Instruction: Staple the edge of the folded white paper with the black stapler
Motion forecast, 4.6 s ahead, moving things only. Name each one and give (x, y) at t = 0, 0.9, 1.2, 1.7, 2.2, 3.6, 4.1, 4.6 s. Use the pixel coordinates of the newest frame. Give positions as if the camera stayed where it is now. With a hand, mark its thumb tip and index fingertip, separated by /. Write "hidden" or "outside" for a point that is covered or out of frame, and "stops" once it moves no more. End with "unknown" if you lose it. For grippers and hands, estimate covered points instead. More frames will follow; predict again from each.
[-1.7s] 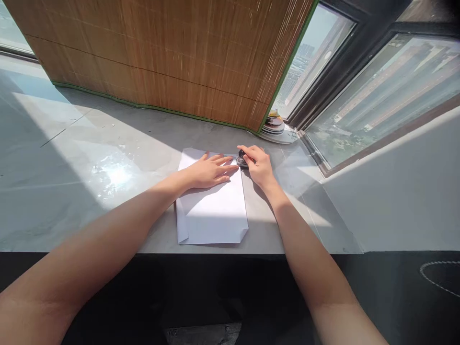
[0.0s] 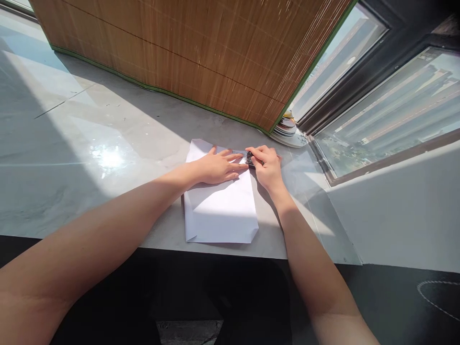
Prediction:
black stapler with orange end: (251, 159) (250, 159) (249, 161) (261, 156) (257, 147) (235, 161) (234, 161) (237, 169)
right hand: (254, 156)/(244, 150) (254, 157)/(243, 150) (251, 162)/(239, 158) (264, 158)/(264, 143) (254, 146)/(255, 149) (231, 169)/(232, 165) (229, 169)/(228, 162) (240, 185)/(236, 163)

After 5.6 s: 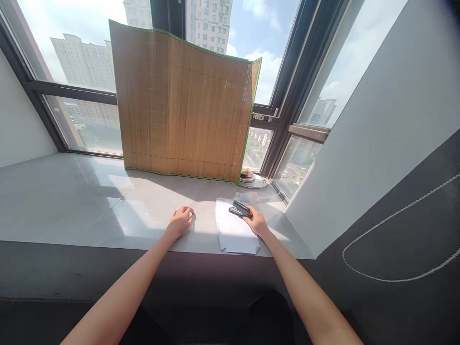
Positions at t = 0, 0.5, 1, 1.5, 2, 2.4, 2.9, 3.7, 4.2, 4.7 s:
black stapler with orange end: (241, 210) (243, 211) (243, 211) (243, 211) (220, 209) (180, 205) (174, 203) stops
folded white paper: (236, 227) (238, 227) (238, 227) (238, 227) (210, 224) (167, 223) (161, 221) (161, 221) (161, 221) (166, 218)
left hand: (189, 216)/(193, 215) (189, 217)/(192, 214) (154, 211)/(152, 201) (130, 217)/(118, 216) (131, 217)/(118, 216) (132, 218)/(118, 217) (132, 218)/(118, 217) (131, 216)/(118, 217) (131, 216)/(118, 216) (166, 215)/(157, 212)
right hand: (243, 217)/(242, 209) (268, 222)/(265, 226) (266, 223)/(265, 226) (247, 199)/(243, 196) (219, 200)/(217, 194) (176, 197)/(178, 195) (208, 198)/(217, 202) (261, 213)/(270, 220) stops

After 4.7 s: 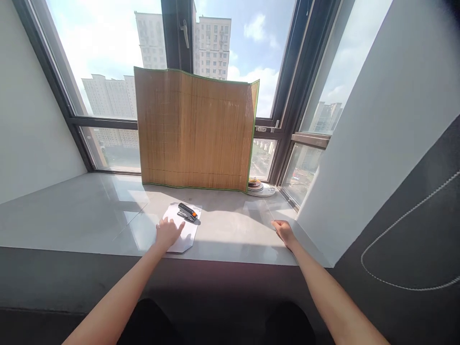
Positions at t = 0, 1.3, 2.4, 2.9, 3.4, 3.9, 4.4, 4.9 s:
black stapler with orange end: (188, 213) (188, 213) (188, 213) (225, 218) (224, 224) stops
folded white paper: (181, 228) (219, 233) stops
left hand: (181, 225)/(172, 223) (200, 218)/(198, 214) (170, 229)/(166, 224) (186, 228)/(188, 225) (209, 237)/(209, 225) stops
right hand: (271, 222)/(281, 228) (267, 229)/(269, 237) (246, 219)/(249, 225) (227, 220)/(227, 215) (230, 227)/(227, 222) (237, 237)/(236, 221) (238, 236)/(236, 222) (239, 235)/(238, 233)

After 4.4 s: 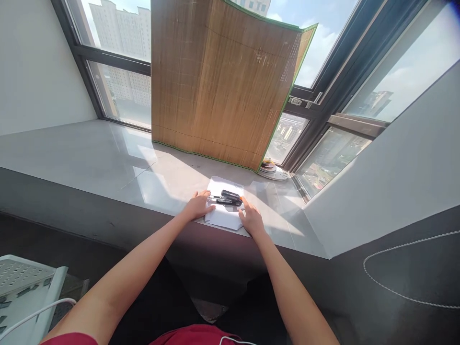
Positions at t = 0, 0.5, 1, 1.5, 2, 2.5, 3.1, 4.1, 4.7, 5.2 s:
black stapler with orange end: (229, 198) (229, 199) (227, 197) (220, 198) (228, 193) stops
left hand: (214, 206)/(213, 196) (214, 206)/(213, 195) (214, 205)/(213, 195) (202, 185)/(213, 185) (197, 186)/(198, 195) (203, 191)/(200, 200) (227, 201)/(226, 200) (184, 196)/(178, 189) (183, 195)/(178, 189) (204, 169)/(202, 168)
right hand: (241, 210)/(241, 197) (242, 210)/(241, 207) (230, 202)/(229, 196) (229, 205)/(219, 201) (231, 195)/(231, 192) (226, 196)/(228, 192) (221, 207)/(219, 205) (260, 186)/(258, 186) (265, 207)/(264, 209) (265, 208)/(263, 210)

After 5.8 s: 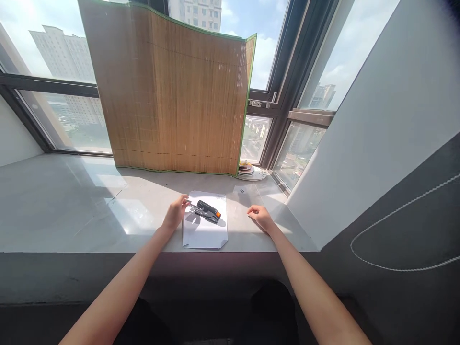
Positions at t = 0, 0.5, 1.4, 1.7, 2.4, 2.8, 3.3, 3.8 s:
black stapler with orange end: (207, 212) (207, 213) (208, 211) (208, 211) (213, 210) (209, 215) (210, 217) (223, 203)
left hand: (186, 203)/(189, 201) (194, 208)/(197, 208) (194, 207)/(196, 208) (194, 207)/(197, 208) (191, 208)/(195, 206) (199, 217)/(195, 207) (199, 216)/(194, 209) (195, 203)/(195, 203)
right hand: (250, 215)/(248, 217) (210, 220)/(211, 212) (211, 218)/(214, 215) (210, 218)/(213, 214) (217, 212)/(217, 208) (215, 216)/(213, 212) (212, 221)/(212, 215) (226, 208)/(224, 202)

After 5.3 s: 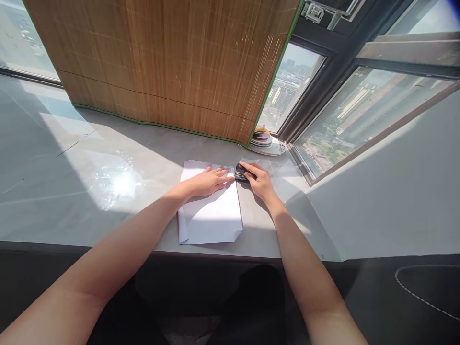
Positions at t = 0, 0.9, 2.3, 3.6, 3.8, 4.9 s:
black stapler with orange end: (243, 172) (240, 174) (238, 176) (228, 173) (211, 184) (214, 187)
left hand: (225, 185)/(235, 181) (227, 185)/(237, 182) (225, 185)/(237, 186) (195, 140)/(185, 156) (180, 135)/(173, 152) (185, 138)/(176, 153)
right hand: (246, 173)/(239, 164) (245, 175)/(234, 165) (244, 177)/(232, 168) (229, 179)/(231, 176) (211, 192)/(212, 186) (228, 177)/(221, 174)

